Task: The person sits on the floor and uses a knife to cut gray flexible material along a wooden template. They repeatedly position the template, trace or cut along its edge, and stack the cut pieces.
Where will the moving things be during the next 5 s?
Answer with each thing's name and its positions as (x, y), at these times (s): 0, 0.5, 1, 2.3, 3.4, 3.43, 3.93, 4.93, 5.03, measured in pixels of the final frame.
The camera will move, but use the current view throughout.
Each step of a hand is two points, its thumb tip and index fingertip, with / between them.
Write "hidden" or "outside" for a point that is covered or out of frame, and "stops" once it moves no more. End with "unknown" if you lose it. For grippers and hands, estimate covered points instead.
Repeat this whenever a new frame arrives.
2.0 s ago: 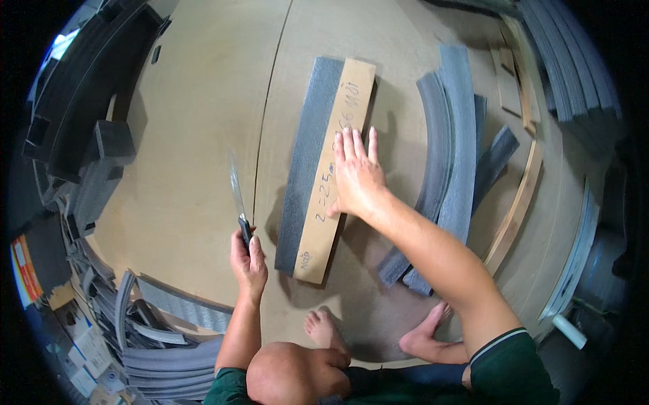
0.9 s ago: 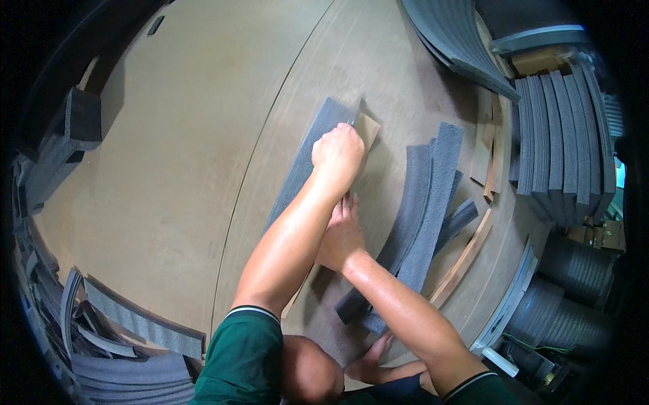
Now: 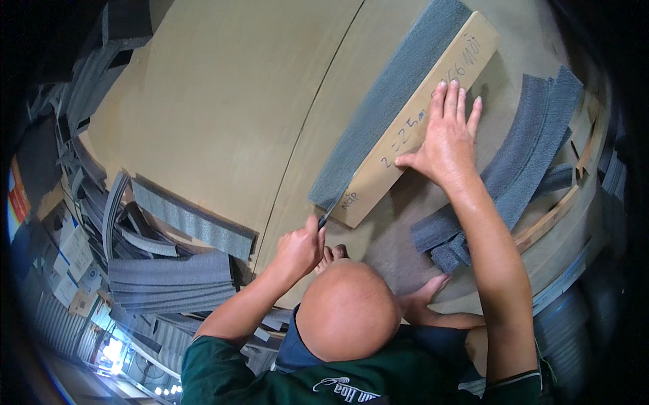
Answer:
black-handled knife: (331, 208) (273, 205) (138, 192) (385, 152) (366, 130) stops
wooden template with long handwritten label: (416, 119) (416, 119) (400, 128) (381, 110) stops
gray foam offcut strip: (383, 99) (383, 99) (230, 136) hidden hidden hidden hidden hidden hidden
bundle of gray foam strips: (522, 162) (522, 162) (522, 162) (522, 162) (518, 152) (515, 151) (491, 115) (491, 121) (488, 120)
gray foam strip: hidden hidden hidden hidden hidden hidden (540, 279) (540, 279) (535, 250)
left hand: (322, 231)/(311, 227) (288, 233)/(278, 223) (187, 238)/(178, 238) (363, 188)/(349, 172) (448, 217)/(460, 164) (448, 215)/(463, 163) (431, 182)/(437, 134) (424, 203)/(446, 156) (423, 204)/(443, 154)
right hand: (407, 159)/(446, 84) (403, 155)/(443, 81) (401, 142)/(444, 78) (385, 175)/(366, 168) (509, 207)/(531, 207) (506, 207)/(525, 204) (491, 193)/(526, 188) (468, 199)/(495, 193) (472, 200)/(512, 209)

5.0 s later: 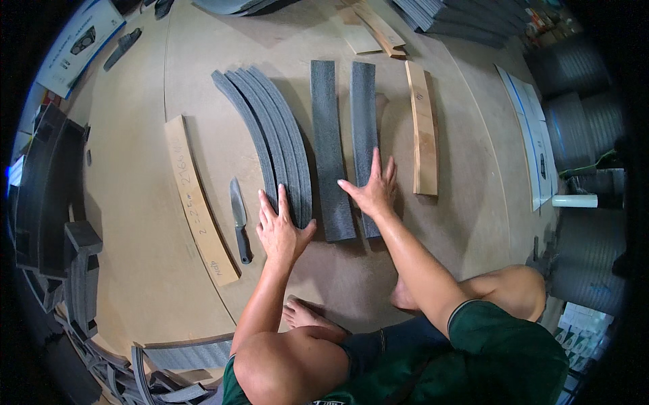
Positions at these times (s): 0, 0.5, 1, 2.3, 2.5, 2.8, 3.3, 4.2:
bundle of gray foam strips: (276, 140) (276, 140) (275, 143) (270, 145) (275, 145) (281, 141) (351, 115) (478, 224)
gray foam strip: (365, 145) (358, 129) (317, 122) hidden hidden hidden hidden hidden
left hand: (310, 225)/(278, 187) (309, 226)/(279, 187) (308, 228)/(277, 190) (294, 219)/(284, 202) (293, 221)/(285, 209) (297, 229)/(291, 218) (284, 243)/(284, 233) (236, 238)/(233, 229)
right hand: (342, 185)/(375, 151) (335, 182)/(376, 150) (330, 189)/(357, 159) (285, 201)/(307, 144) (296, 199)/(315, 140) (297, 196)/(317, 141) (370, 160)/(363, 94) (453, 268)/(487, 250)

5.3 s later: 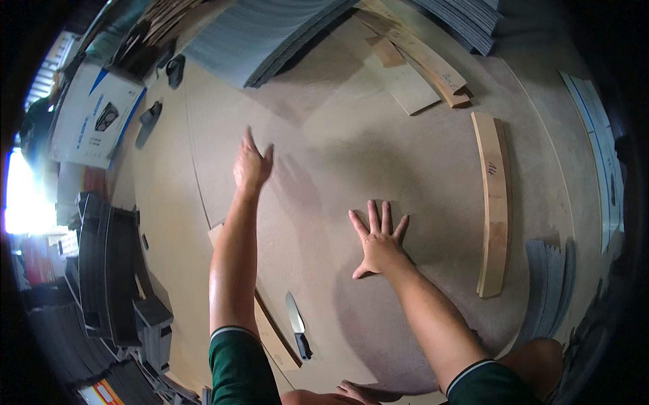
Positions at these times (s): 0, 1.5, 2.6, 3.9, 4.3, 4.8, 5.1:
black-handled knife: (298, 326) (298, 326) (298, 326) (274, 348) (255, 367) stops
wooden template with long handwritten label: (262, 319) (262, 319) (202, 328) (380, 239) (390, 235) (361, 277) (329, 314)
large gray foam sheet: (259, 35) (288, 208) (307, 223) (295, 245) (295, 220) (293, 226) (313, 221)
left hand: (270, 145)/(244, 127) (284, 344)/(263, 340) (269, 384)/(247, 367) (281, 355)/(271, 351) (319, 350)/(311, 343) (304, 344)/(287, 324) (252, 332)/(233, 319)
right hand: (360, 276)/(356, 210) (379, 250)/(391, 223) (363, 291)/(385, 266) (378, 272)/(394, 240) (383, 273)/(399, 242) (406, 229)/(442, 200) (418, 247)/(445, 212)

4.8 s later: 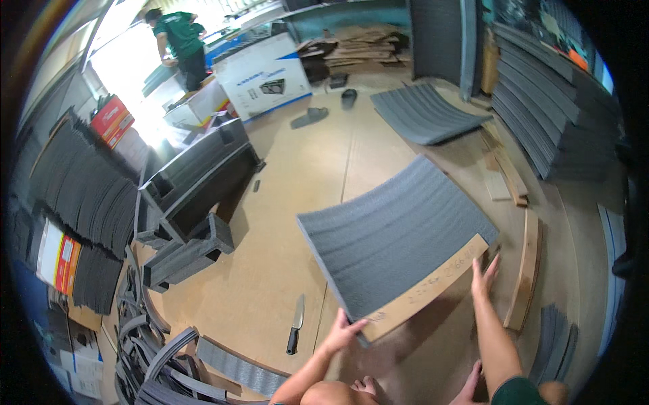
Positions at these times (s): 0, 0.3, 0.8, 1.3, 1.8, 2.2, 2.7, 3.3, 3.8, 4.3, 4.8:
wooden template with long handwritten label: (429, 289) (392, 310) (393, 312) (392, 310) (391, 310) (392, 311) (392, 310) (387, 310) (384, 307) stops
wooden plank marked 14: (524, 269) (524, 269) (525, 264) (519, 256) (470, 264) (477, 265) (473, 267) (480, 261) stops
large gray foam sheet: (393, 241) (402, 250) stops
left hand: (365, 319)/(354, 303) (319, 295)/(308, 278) (375, 322)/(384, 293) (378, 323)/(384, 294) (382, 323)/(387, 295) (385, 321)/(389, 294) (382, 321)/(387, 294) (384, 321)/(392, 294) (331, 295)/(304, 288) (327, 299)/(307, 295) (324, 298)/(306, 295)
right hand: (473, 261)/(497, 255) (473, 282)/(494, 269) (507, 296)/(532, 285) (497, 301)/(520, 292) (472, 303)/(492, 298) (473, 297)/(489, 293) (473, 296)/(485, 293) (471, 299)/(492, 284) (483, 298)/(497, 284) stops

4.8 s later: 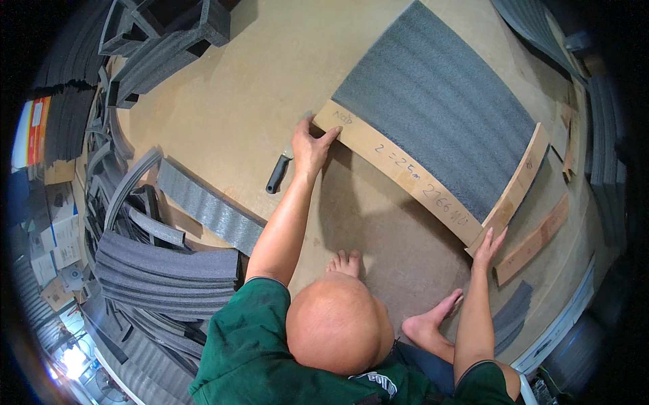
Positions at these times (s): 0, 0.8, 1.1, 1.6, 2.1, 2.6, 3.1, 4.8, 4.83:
wooden template with long handwritten label: (403, 170) (386, 170) (385, 168) (389, 169) (398, 169) (394, 169) (396, 170) (402, 164) (403, 163)
left hand: (337, 128)/(312, 116) (311, 119)/(299, 111) (312, 118)/(299, 110) (314, 121)/(298, 110) (323, 121)/(306, 111) (319, 121)/(298, 110) (320, 123)/(300, 110) (418, 209)/(421, 181) (418, 209)/(421, 183)
right hand: (492, 229)/(506, 226) (481, 228)/(497, 228) (479, 227)/(496, 230) (452, 243)/(478, 214) (460, 242)/(479, 215) (458, 242)/(479, 216) (458, 242)/(478, 217) (469, 244)/(486, 217) (469, 244)/(486, 217)

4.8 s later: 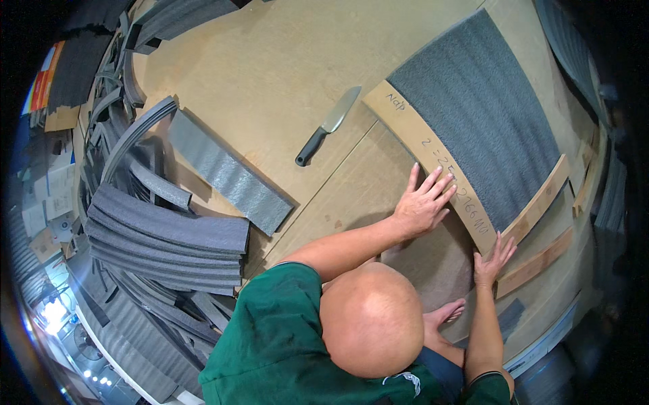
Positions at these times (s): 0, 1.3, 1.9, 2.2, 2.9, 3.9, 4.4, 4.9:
wooden template with long handwritten label: (439, 162) (437, 179) (439, 180) (436, 178) (430, 186) stops
left hand: (445, 211)/(454, 186) (408, 191)/(436, 174) (412, 189)/(434, 172) (407, 193)/(432, 175) (402, 200)/(425, 180) (399, 203)/(427, 182) (412, 205)/(431, 193) (419, 211)/(437, 197)
right hand: (478, 254)/(500, 231) (493, 218)/(523, 221) (492, 215)/(521, 218) (505, 216)/(530, 216) (518, 208)/(533, 202) (518, 209)/(533, 204) (520, 218)/(532, 211) (523, 224)/(535, 214)

